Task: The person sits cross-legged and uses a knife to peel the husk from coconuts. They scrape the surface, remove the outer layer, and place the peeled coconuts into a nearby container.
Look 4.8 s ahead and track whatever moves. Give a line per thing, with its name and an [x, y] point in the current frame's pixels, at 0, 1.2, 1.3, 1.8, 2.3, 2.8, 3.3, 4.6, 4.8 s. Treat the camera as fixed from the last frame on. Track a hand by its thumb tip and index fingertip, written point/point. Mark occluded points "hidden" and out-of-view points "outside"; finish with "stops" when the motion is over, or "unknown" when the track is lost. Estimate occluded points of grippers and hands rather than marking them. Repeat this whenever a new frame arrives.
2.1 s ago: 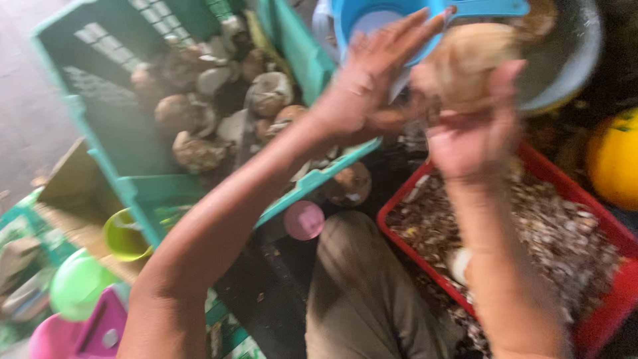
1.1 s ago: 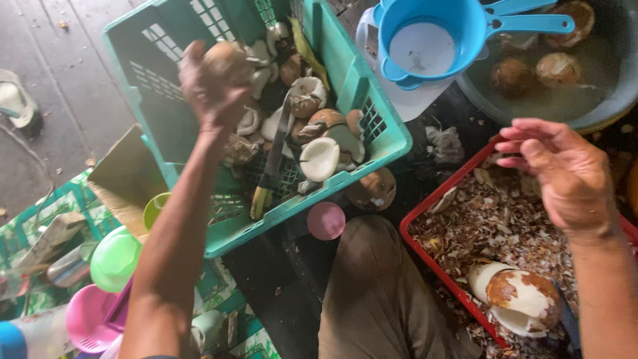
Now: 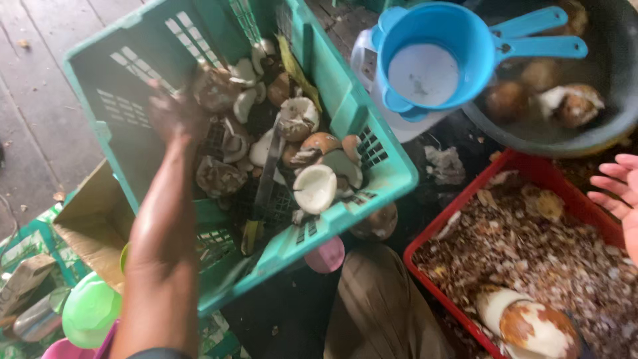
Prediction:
brown coconut with white spots: [214, 90] [577, 90] [574, 116] stops
broken coconut half: [297, 118] [297, 118] [297, 118] [301, 108] [358, 119] [526, 98] [524, 61] stops
stack of white coconut pieces: [319, 182] [319, 182] [319, 182] [319, 182] [319, 182] [319, 182] [326, 178] [326, 160] [311, 142]
left hand: [191, 91]/[157, 69] [253, 121]/[234, 87] [265, 118]/[255, 76] [297, 125]/[301, 86] [357, 118]/[354, 82] [322, 119]/[314, 103] [308, 183]/[331, 164] [314, 161]/[311, 128] [296, 134]/[305, 109]

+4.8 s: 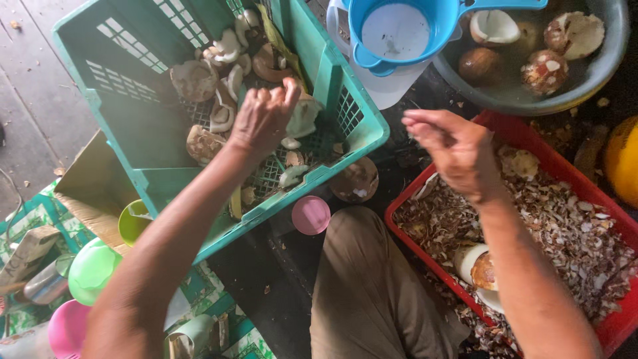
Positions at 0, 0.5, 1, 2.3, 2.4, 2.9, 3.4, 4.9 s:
stack of white coconut pieces: [297, 115] [331, 103] [516, 68] [544, 32] stops
small coconut piece: hidden hidden hidden [280, 122] [280, 121] [347, 95] hidden hidden
left hand: [281, 107]/[289, 81] [330, 106]/[342, 75] [299, 105]/[300, 81] [272, 113]/[282, 97] [273, 116]/[283, 102] [339, 78]/[337, 27] [393, 240]/[392, 209] [489, 292]/[521, 243]
right hand: [417, 127]/[409, 113] [339, 92]/[338, 59] [526, 77]/[514, 65] [532, 68]/[547, 41] [513, 94]/[520, 72] [364, 108]/[371, 63] outside unknown

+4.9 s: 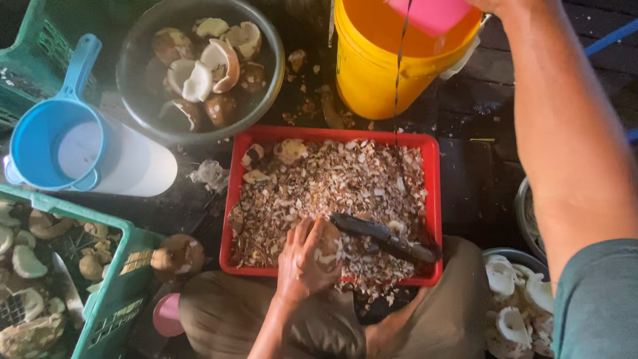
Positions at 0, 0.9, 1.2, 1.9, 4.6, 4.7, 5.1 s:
pink water dipper: hidden [437, 18] [466, 18] [419, 7] hidden hidden hidden
partly peeled coconut: [323, 247] [326, 243] [325, 241] [324, 238] [329, 232] [325, 228] [330, 234]
dark-bladed peeling knife: [379, 234] [379, 234] [379, 234] [379, 234] [379, 234] [379, 234] [382, 219]
left hand: [337, 262]/[319, 215] [341, 259]/[318, 214] [340, 259]/[318, 212] [340, 251]/[315, 209] [347, 251]/[311, 206] [348, 251]/[306, 205] [345, 255]/[317, 208]

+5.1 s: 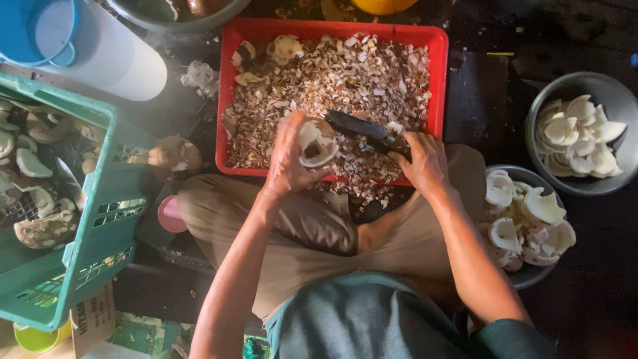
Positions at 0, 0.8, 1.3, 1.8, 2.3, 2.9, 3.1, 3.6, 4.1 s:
partly peeled coconut: [315, 143] [319, 135] [323, 137] [322, 143] [316, 133] [310, 132] stops
dark-bladed peeling knife: [371, 132] [332, 146] [371, 115] [359, 126] [367, 108] [359, 123] [350, 126] [348, 127] [330, 120]
left hand: [331, 165]/[299, 112] [338, 157]/[311, 115] [340, 153]/[304, 114] [336, 154]/[304, 114] [340, 151]/[296, 114] [337, 152]/[285, 115] [333, 141]/[290, 112] [336, 138]/[289, 113] [332, 137]/[299, 110]
right hand: [394, 153]/[402, 134] [356, 167]/[361, 154] [387, 141]/[392, 132] [372, 149]/[376, 143] [387, 141]/[392, 142] [381, 151]/[385, 143] [378, 149]/[381, 144] [370, 148]/[373, 146] [362, 134]/[368, 125]

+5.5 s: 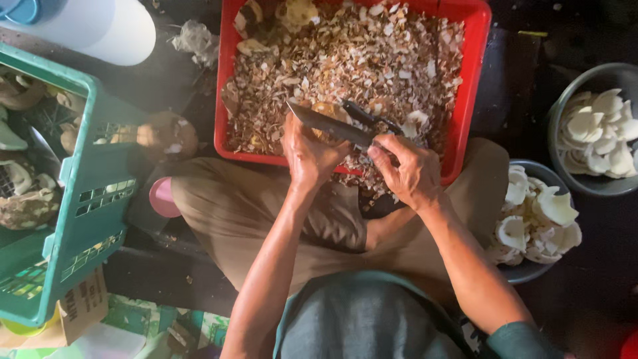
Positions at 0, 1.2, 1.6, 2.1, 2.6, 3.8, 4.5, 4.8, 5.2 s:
partly peeled coconut: [327, 122] [333, 125] [325, 119] [323, 118] [316, 113] [323, 120] stops
dark-bladed peeling knife: [339, 129] [339, 96] [333, 134] [326, 135] [311, 124] [341, 115] [323, 110] [344, 102] [327, 112]
left hand: [350, 139]/[313, 104] [350, 140]/[316, 101] [349, 139]/[310, 104] [345, 132]/[306, 100] [339, 130]/[306, 95] [347, 135]/[306, 98] [349, 130]/[315, 100] stops
right hand: [372, 151]/[377, 145] [369, 122]/[370, 123] [372, 149]/[380, 139] [361, 145]/[370, 134] [351, 134]/[361, 125] [377, 137]/[383, 133] [363, 129]/[369, 128] [375, 129]/[378, 130] [363, 134]/[369, 132]

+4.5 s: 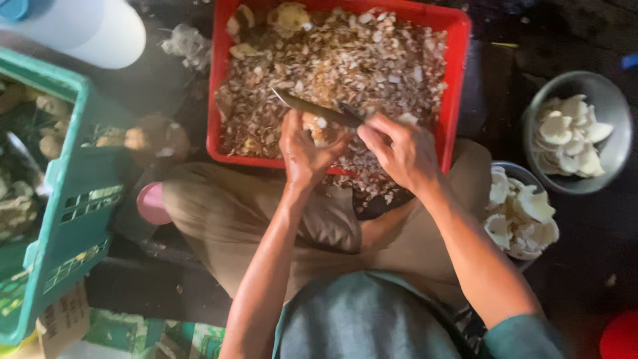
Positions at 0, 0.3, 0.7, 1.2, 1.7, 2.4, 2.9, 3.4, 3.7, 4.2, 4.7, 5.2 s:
partly peeled coconut: [323, 125] [325, 125] [324, 124] [334, 133] [329, 125] [325, 120] [323, 122] [329, 130] [328, 130] [332, 128] [330, 121] [336, 133]
dark-bladed peeling knife: [324, 112] [344, 104] [328, 114] [374, 106] [345, 129] [329, 116] [325, 100] [370, 92] [355, 144] [355, 122] [341, 124] [379, 100]
left hand: [349, 131]/[315, 102] [347, 134]/[310, 102] [346, 129]/[322, 106] [347, 153]/[322, 97] [351, 144]/[319, 103] [345, 133]/[325, 106] [345, 127]/[314, 101] [347, 141]/[320, 104] [345, 146]/[315, 98] [352, 140]/[327, 102] [349, 131]/[332, 103] [354, 146]/[329, 102]
right hand: [364, 129]/[369, 129] [375, 129]/[377, 131] [364, 135]/[369, 133] [405, 129]/[404, 135] [381, 145]/[386, 143] [361, 140]/[367, 140] [354, 131]/[356, 133] [397, 127]/[402, 132] [387, 170]/[391, 165] [384, 153]/[387, 148] [372, 145]/[380, 145] [408, 128]/[408, 135]

